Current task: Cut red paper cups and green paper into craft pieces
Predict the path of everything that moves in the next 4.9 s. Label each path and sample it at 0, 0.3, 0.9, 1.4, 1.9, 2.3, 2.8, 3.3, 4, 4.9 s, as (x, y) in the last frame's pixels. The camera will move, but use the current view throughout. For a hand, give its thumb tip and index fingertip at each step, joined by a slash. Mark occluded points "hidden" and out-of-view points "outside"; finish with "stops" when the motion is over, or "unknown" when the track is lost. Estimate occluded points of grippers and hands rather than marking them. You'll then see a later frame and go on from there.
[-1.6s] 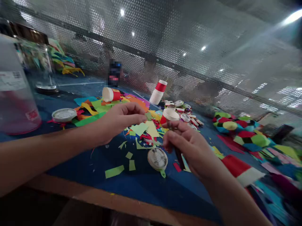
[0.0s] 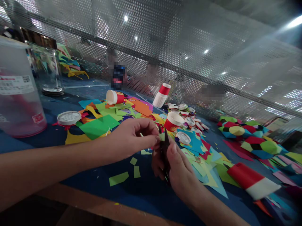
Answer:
black thread snips: (166, 151) (167, 151) (167, 152) (166, 151) (165, 151) (162, 150) (163, 148) (163, 148) (163, 151) (199, 137)
small trimmed green paper piece: (161, 137) (163, 139) (163, 142) (164, 141) (162, 134) (160, 133) (163, 140) (161, 139) (160, 136) (133, 171)
left hand: (159, 140)/(155, 140) (159, 143)/(155, 143) (160, 146)/(156, 145) (161, 145)/(156, 144) (160, 138)/(157, 137) (159, 141)/(153, 142) (156, 143)/(155, 144) (158, 141)/(155, 142) (159, 139)/(155, 140) (135, 159)/(132, 161)
right hand: (168, 139)/(157, 151) (169, 142)/(156, 154) (169, 143)/(158, 157) (167, 142)/(155, 153) (165, 144)/(154, 155) (162, 142)/(157, 154) (164, 143)/(159, 156) (162, 142)/(157, 153) (164, 144)/(154, 153) (186, 125)/(185, 127)

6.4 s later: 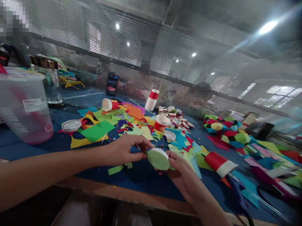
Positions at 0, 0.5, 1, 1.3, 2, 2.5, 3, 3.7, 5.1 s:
cup bottom covered with green paper: (159, 159) (158, 153) (167, 161) (162, 169) (169, 162) (170, 164) (169, 160) (168, 162) (150, 160)
left hand: (146, 156)/(152, 148) (147, 148)/(144, 150) (145, 143)/(145, 145) (160, 171)/(160, 167) (153, 123)/(152, 127) (171, 158)/(169, 161) (169, 158)/(170, 152) (166, 161)/(169, 154) (150, 157)/(149, 150)
right hand: (166, 156)/(162, 162) (173, 152)/(162, 153) (175, 162)/(174, 167) (169, 172)/(166, 178) (180, 165)/(177, 165) (178, 165)/(177, 161) (179, 165)/(178, 163) (177, 167)/(178, 165) (200, 143)/(198, 150)

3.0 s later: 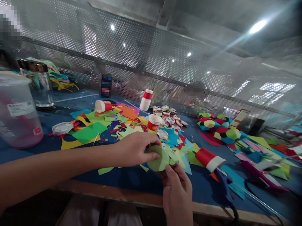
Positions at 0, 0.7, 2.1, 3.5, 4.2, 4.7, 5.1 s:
cup bottom covered with green paper: (158, 158) (157, 160) (140, 159) (144, 170) stops
small green paper square: (119, 156) (119, 156) (119, 156) (119, 156) hidden hidden (137, 161)
left hand: (157, 156)/(159, 150) (154, 159)/(158, 152) (139, 156)/(140, 149) (121, 151)/(120, 151) (115, 167)/(120, 164) (124, 160)/(120, 160) (139, 154)/(135, 159)
right hand: (166, 163)/(167, 161) (165, 164)/(166, 163) (188, 141)/(187, 148) (143, 175)/(144, 176) (145, 168)/(142, 171) (149, 170)/(144, 174) (147, 179)/(144, 174)

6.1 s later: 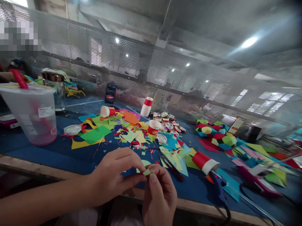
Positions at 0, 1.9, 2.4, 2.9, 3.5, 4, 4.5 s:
blue hot glue gun: (218, 184) (218, 184) (229, 174) (227, 157) (223, 153) (219, 149) (229, 147)
red and white paper cup: (205, 163) (205, 163) (207, 164) (205, 147) (199, 143) (196, 140) (195, 144)
left hand: (145, 174)/(144, 171) (133, 171)/(137, 176) (133, 168)/(136, 172) (133, 167)/(136, 171) (133, 166)/(139, 169) stops

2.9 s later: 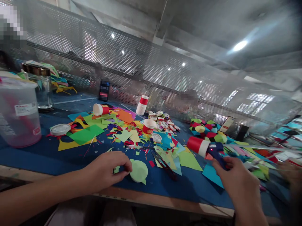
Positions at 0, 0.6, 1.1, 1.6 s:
blue hot glue gun: (219, 157) (215, 152) (211, 148) (218, 146)
red and white paper cup: (198, 146) (193, 142) (190, 139) (189, 143)

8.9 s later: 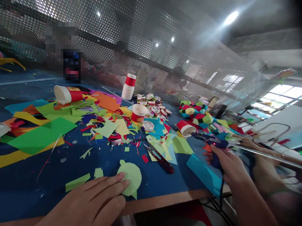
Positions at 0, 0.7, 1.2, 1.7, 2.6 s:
blue hot glue gun: hidden (195, 144) (198, 151) stops
small green paper square: hidden hidden hidden (136, 207) (147, 177)
left hand: (110, 204)/(122, 201) (110, 198)/(123, 201) (117, 188)/(128, 193) (125, 202)/(140, 177) (131, 200)/(137, 195)

